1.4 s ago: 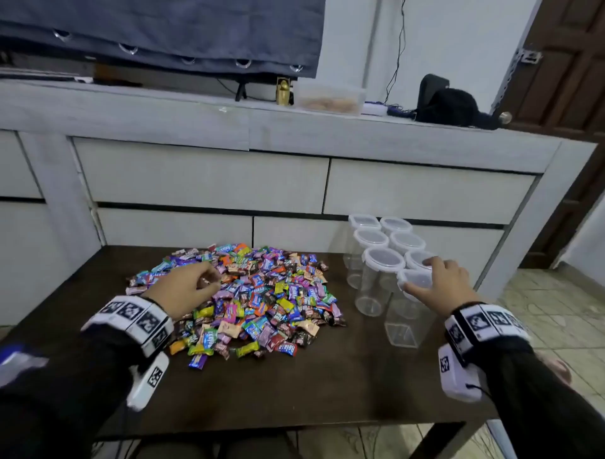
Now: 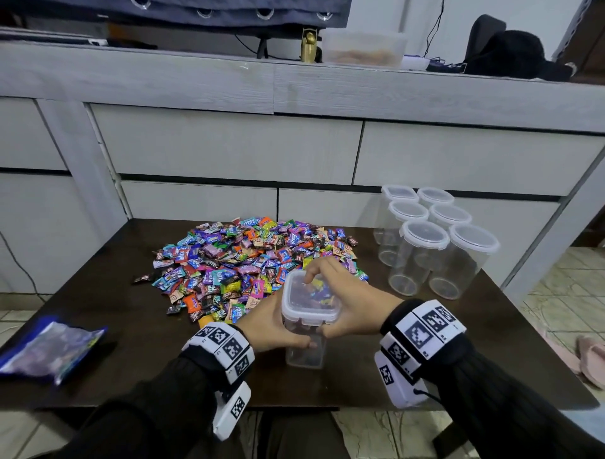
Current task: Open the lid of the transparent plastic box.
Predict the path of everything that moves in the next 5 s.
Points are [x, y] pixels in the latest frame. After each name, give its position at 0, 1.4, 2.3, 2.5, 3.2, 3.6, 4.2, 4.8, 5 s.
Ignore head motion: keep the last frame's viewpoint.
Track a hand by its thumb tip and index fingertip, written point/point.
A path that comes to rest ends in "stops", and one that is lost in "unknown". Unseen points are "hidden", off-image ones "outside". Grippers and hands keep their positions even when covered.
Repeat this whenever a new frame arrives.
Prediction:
rectangular clip-on lid: [311, 296] [312, 296] [308, 303] [309, 295] [312, 289] [307, 289] [307, 281] stops
left hand: [312, 345]/[311, 297] [315, 341]/[312, 294] [306, 348]/[314, 296] [325, 336]/[315, 290] [327, 327]/[317, 286] [326, 330]/[322, 298] [321, 312]/[321, 285] [325, 300]/[328, 279] [323, 296]/[329, 276]
right hand: [316, 329]/[306, 284] [313, 257]/[336, 280] [294, 269]/[306, 264] [307, 256]/[322, 270] [311, 262]/[330, 279] [300, 292]/[300, 266] [309, 296]/[303, 275] [315, 295]/[296, 279] [313, 299]/[296, 279]

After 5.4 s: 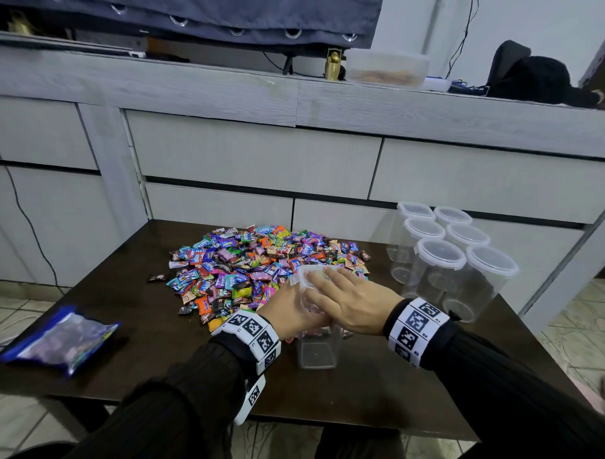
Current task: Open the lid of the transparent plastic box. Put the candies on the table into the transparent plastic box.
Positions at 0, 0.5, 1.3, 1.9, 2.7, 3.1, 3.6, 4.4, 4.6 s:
rectangular clip-on lid: [320, 285] [326, 289] [345, 286] [473, 356] [481, 363] stops
handful of wrapped candies: hidden hidden hidden hidden hidden hidden [275, 289] [316, 262] [327, 279]
handful of wrapped candies: hidden hidden hidden hidden hidden hidden [322, 285] [359, 251] [355, 253]
left hand: [334, 305]/[337, 287] [345, 315]/[344, 291] [350, 349]/[338, 293] [336, 359]/[323, 299] [280, 324]/[254, 285] [281, 315]/[273, 278] [283, 291]/[276, 281] [330, 265]/[320, 267] [341, 282]/[331, 280]
right hand: [325, 298]/[311, 286] [336, 302]/[325, 281] [331, 304]/[332, 266] [452, 357]/[470, 342] [318, 317]/[341, 280] [300, 323]/[298, 286] [316, 295]/[314, 280] [350, 248]/[348, 242] [344, 252]/[342, 244]

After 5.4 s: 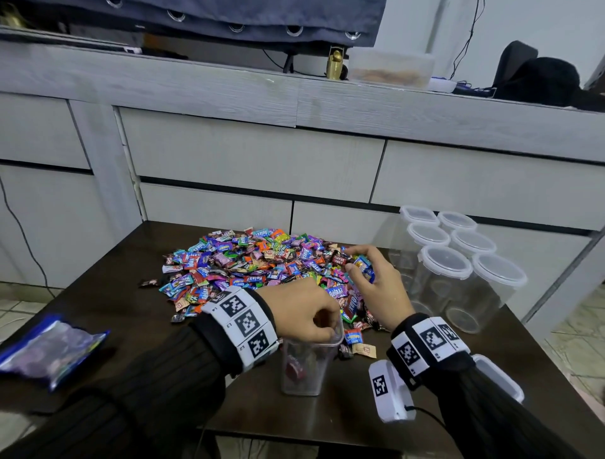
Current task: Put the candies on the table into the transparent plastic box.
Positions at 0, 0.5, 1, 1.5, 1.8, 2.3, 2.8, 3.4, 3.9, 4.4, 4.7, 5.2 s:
clear rectangular plastic box: [308, 358] [308, 358] [305, 344] [303, 349] [304, 350] [307, 344] [309, 350] stops
handful of wrapped candies: [321, 322] [299, 366] [297, 375] hidden hidden hidden hidden hidden hidden hidden hidden hidden
handful of wrapped candies: [360, 267] [358, 261] [337, 250] [316, 290] [314, 306] hidden hidden hidden hidden hidden hidden hidden
handful of wrapped candies: hidden hidden hidden hidden hidden hidden hidden hidden [273, 300] [268, 264] [295, 249] [324, 311]
handful of wrapped candies: hidden hidden hidden hidden hidden hidden hidden hidden [325, 292] [338, 281] [340, 292] [346, 276]
left hand: [335, 329]/[330, 329] [335, 307]/[319, 309] [316, 362]/[315, 269] [320, 347]/[311, 288] [317, 349]/[310, 293] [313, 363]/[313, 285] [271, 342]/[247, 284] [284, 327]/[284, 281] [276, 306]/[280, 290] [275, 268]/[265, 256] [306, 258]/[295, 253] [326, 318]/[318, 295]
right hand: [348, 264]/[346, 256] [345, 257]/[344, 250] [327, 248]/[326, 238] [304, 288]/[304, 290] [302, 293]/[300, 306] [318, 279]/[303, 284] [331, 317]/[350, 285] [302, 334]/[305, 291] [328, 302]/[318, 292] [347, 288]/[330, 278] [345, 299]/[330, 290] [354, 282]/[336, 270]

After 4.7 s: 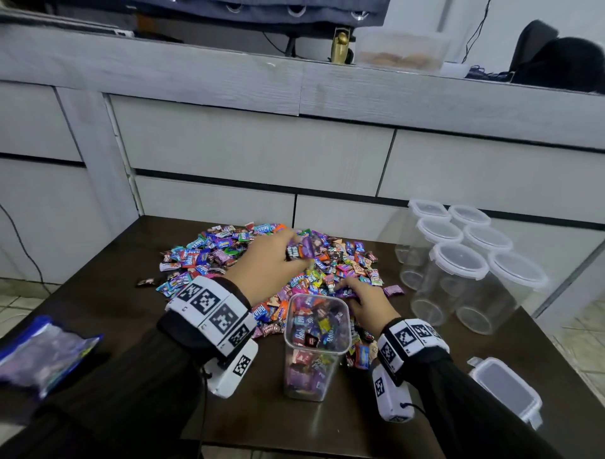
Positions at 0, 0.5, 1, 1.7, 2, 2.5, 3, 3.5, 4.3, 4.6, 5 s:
handful of wrapped candies: [300, 249] [331, 316] [332, 321] [326, 319] [329, 321] hidden hidden hidden hidden hidden hidden
handful of wrapped candies: [347, 292] [354, 276] [355, 270] [356, 266] [355, 265] [344, 246] [322, 291] [314, 316] hidden hidden hidden
left hand: [312, 258]/[299, 253] [334, 324]/[325, 299] [325, 327]/[318, 301] [324, 325]/[322, 307] [335, 330]/[338, 313] [324, 364]/[320, 274] [336, 350]/[312, 268] [329, 349]/[319, 295] [328, 365]/[307, 266] [276, 356]/[263, 283] [258, 343]/[230, 287]
right hand: [352, 300]/[336, 290] [363, 283]/[343, 270] [360, 277]/[339, 265] [362, 273]/[344, 261] [360, 272]/[341, 260] [345, 251]/[325, 236] [331, 300]/[306, 275] [317, 319]/[302, 315] [344, 279]/[330, 279] [347, 359]/[366, 295] [333, 344]/[357, 295]

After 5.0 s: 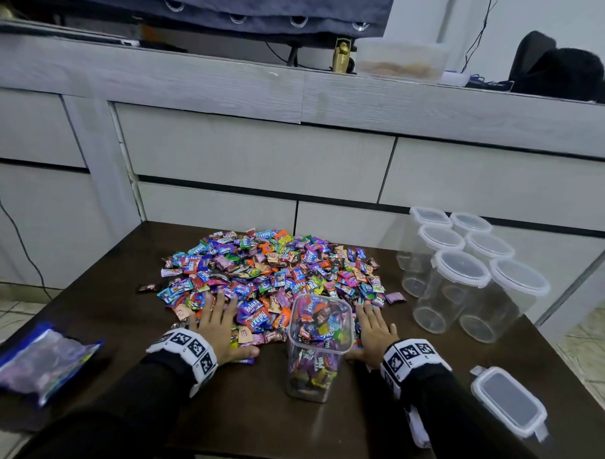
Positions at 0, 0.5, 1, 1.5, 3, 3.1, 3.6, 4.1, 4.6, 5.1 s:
handful of wrapped candies: hidden hidden [259, 313] [257, 302] [335, 314] [334, 317] [330, 308] hidden hidden hidden
handful of wrapped candies: hidden hidden [352, 304] [369, 297] [370, 271] [371, 270] [377, 266] [377, 267] [365, 262] [330, 299]
left hand: [258, 350]/[231, 294] [277, 329]/[262, 294] [275, 322]/[256, 301] [269, 298]/[257, 299] [343, 317]/[331, 314] [344, 320]/[331, 317] [349, 305]/[350, 296] [358, 274]/[364, 282] [337, 345]/[330, 277] [337, 358]/[328, 288]
right hand: [334, 352]/[358, 302] [316, 335]/[324, 301] [335, 321]/[333, 308] [364, 303]/[359, 297] [354, 273]/[359, 265] [354, 273]/[359, 265] [359, 265]/[363, 258] [361, 267]/[364, 259] [346, 262]/[351, 256] [310, 293]/[318, 296]

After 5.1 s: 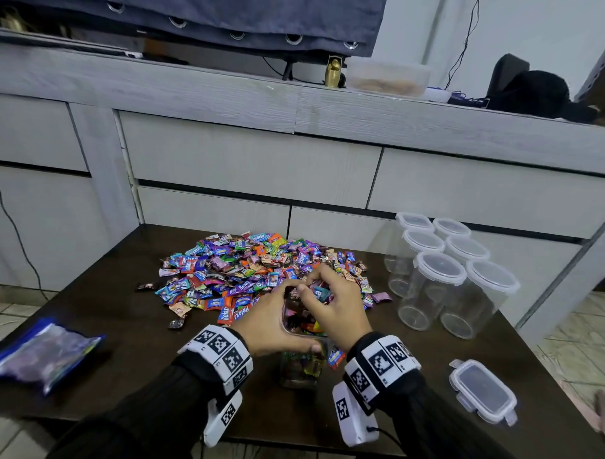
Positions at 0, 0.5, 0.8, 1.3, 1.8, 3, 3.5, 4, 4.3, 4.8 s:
handful of wrapped candies: [319, 292] [314, 298] [306, 321] hidden hidden hidden hidden hidden hidden hidden
handful of wrapped candies: hidden hidden hidden hidden hidden [258, 293] [273, 244] [312, 263] [323, 289] [313, 300]
handful of wrapped candies: hidden hidden hidden hidden hidden [337, 294] [352, 272] [339, 273] [345, 274] [349, 274]
left hand: [324, 345]/[317, 283] [320, 346]/[313, 287] [319, 346]/[313, 289] [316, 355]/[309, 290] [267, 323]/[239, 276] [269, 289]/[252, 275] [284, 250]/[265, 263] [323, 268]/[311, 265] [332, 296]/[326, 282] [330, 314]/[300, 293]
right hand: [301, 287]/[307, 290] [295, 289]/[298, 292] [312, 274]/[299, 290] [338, 309]/[351, 294] [325, 340]/[341, 314] [335, 303]/[334, 298] [347, 272]/[346, 270] [331, 272]/[328, 271] [339, 275]/[337, 274] [342, 273]/[341, 272]

